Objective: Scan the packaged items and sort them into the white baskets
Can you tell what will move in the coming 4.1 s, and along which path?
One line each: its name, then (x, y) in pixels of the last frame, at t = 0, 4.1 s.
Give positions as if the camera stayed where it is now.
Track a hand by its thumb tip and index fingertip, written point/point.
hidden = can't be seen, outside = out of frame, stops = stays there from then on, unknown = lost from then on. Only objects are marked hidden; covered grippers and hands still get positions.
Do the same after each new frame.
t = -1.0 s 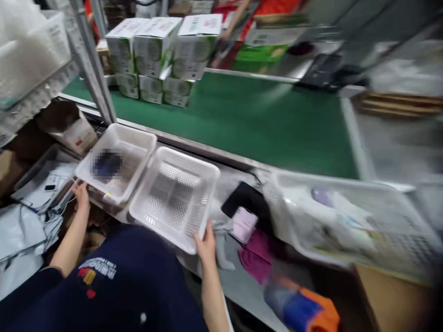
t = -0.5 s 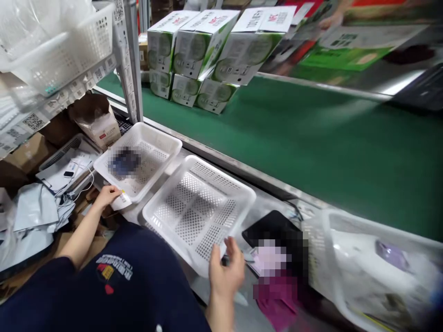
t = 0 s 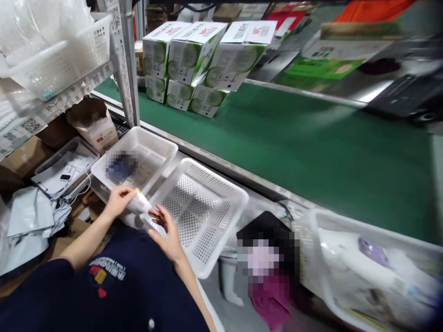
dark flat packet: (120, 169) (190, 212)
grey barcode scanner: (228, 277) (200, 252)
left hand: (139, 193)/(136, 199) (177, 223)/(188, 197)
right hand: (149, 226)/(155, 207) (191, 261)/(196, 252)

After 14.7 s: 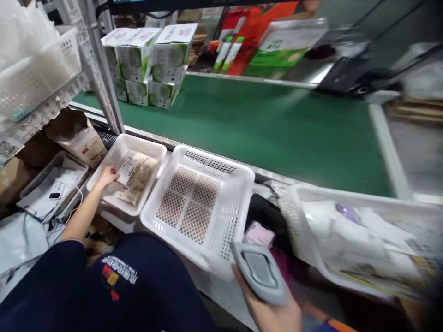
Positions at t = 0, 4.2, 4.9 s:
grey barcode scanner: hidden outside (256, 296)

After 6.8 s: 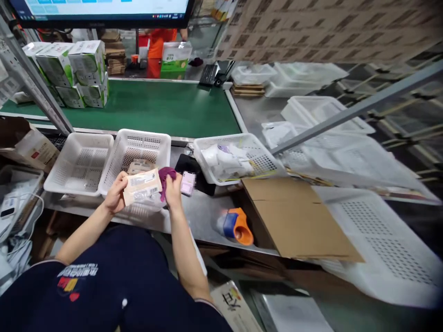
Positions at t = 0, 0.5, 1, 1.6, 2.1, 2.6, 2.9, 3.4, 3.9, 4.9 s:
purple cloth: (167, 181) (164, 190) (170, 191) (132, 187) (211, 221) (197, 206) (150, 168) (151, 161) (163, 167) (150, 162)
beige sachet: (143, 186) (153, 181) (141, 180) (154, 179) (124, 186) (129, 188) stops
beige sachet: (140, 167) (140, 167) (140, 167) (140, 167) (140, 167) (144, 162) (147, 159) (138, 169) (154, 162) (137, 168)
left hand: (128, 177)/(125, 183) (136, 181)/(136, 174) (128, 180)/(127, 181) (130, 183)/(128, 179) (126, 177)/(123, 175) unknown
right hand: (165, 177)/(166, 175) (162, 184)/(171, 178) (155, 195)/(164, 182) (128, 196)/(130, 180) (231, 218)/(216, 208) (200, 203)/(200, 195) (146, 167)/(148, 157) (154, 163)/(158, 149) (153, 169)/(169, 154) (143, 164)/(145, 149)

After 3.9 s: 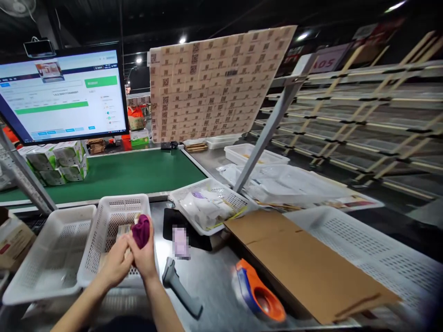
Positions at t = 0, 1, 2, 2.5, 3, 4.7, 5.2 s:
purple cloth: (141, 231) (127, 227) (170, 238) (184, 247) (192, 252) (203, 264) (203, 264)
beige sachet: (133, 227) (116, 236) (121, 242) (134, 250) stops
beige sachet: hidden hidden (126, 229) hidden hidden (70, 269) (81, 267)
flat brown cardboard sheet: (305, 263) (305, 263) (305, 263) (305, 263) (305, 263) hidden (157, 195)
left hand: (135, 246)/(139, 233) (118, 233)/(117, 239) (114, 237)/(106, 242) unknown
right hand: (130, 235)/(143, 216) (120, 231)/(120, 215) (176, 230)/(171, 228) (186, 237)/(183, 233) (195, 241)/(190, 238) unknown

